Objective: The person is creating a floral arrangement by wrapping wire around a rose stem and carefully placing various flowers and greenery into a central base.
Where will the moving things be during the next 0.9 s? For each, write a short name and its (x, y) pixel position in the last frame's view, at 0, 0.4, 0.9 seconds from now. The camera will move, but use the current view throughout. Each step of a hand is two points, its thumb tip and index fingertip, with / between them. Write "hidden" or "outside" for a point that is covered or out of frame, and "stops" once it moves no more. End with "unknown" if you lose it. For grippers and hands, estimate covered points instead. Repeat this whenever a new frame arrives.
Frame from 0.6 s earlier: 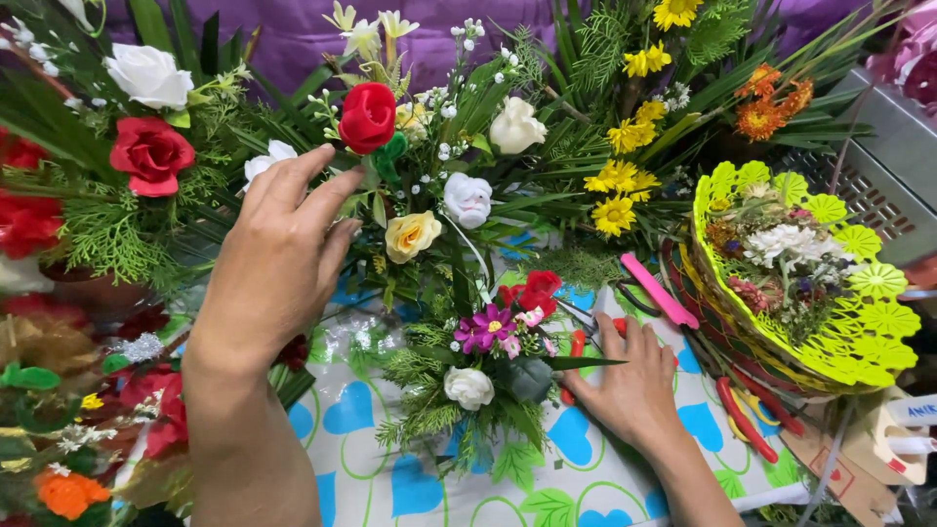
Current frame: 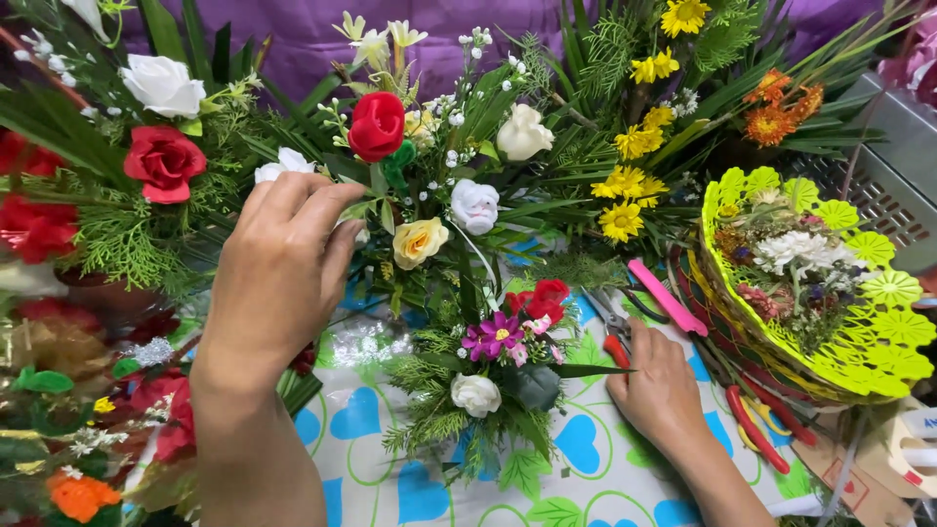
red-handled cutting pliers: (616, 332) (631, 328) (654, 329)
left hand: (360, 226)/(361, 191) (407, 250)/(420, 216) (421, 228)/(426, 178)
right hand: (622, 376)/(634, 320) (628, 362)/(645, 311) (651, 360)/(649, 306)

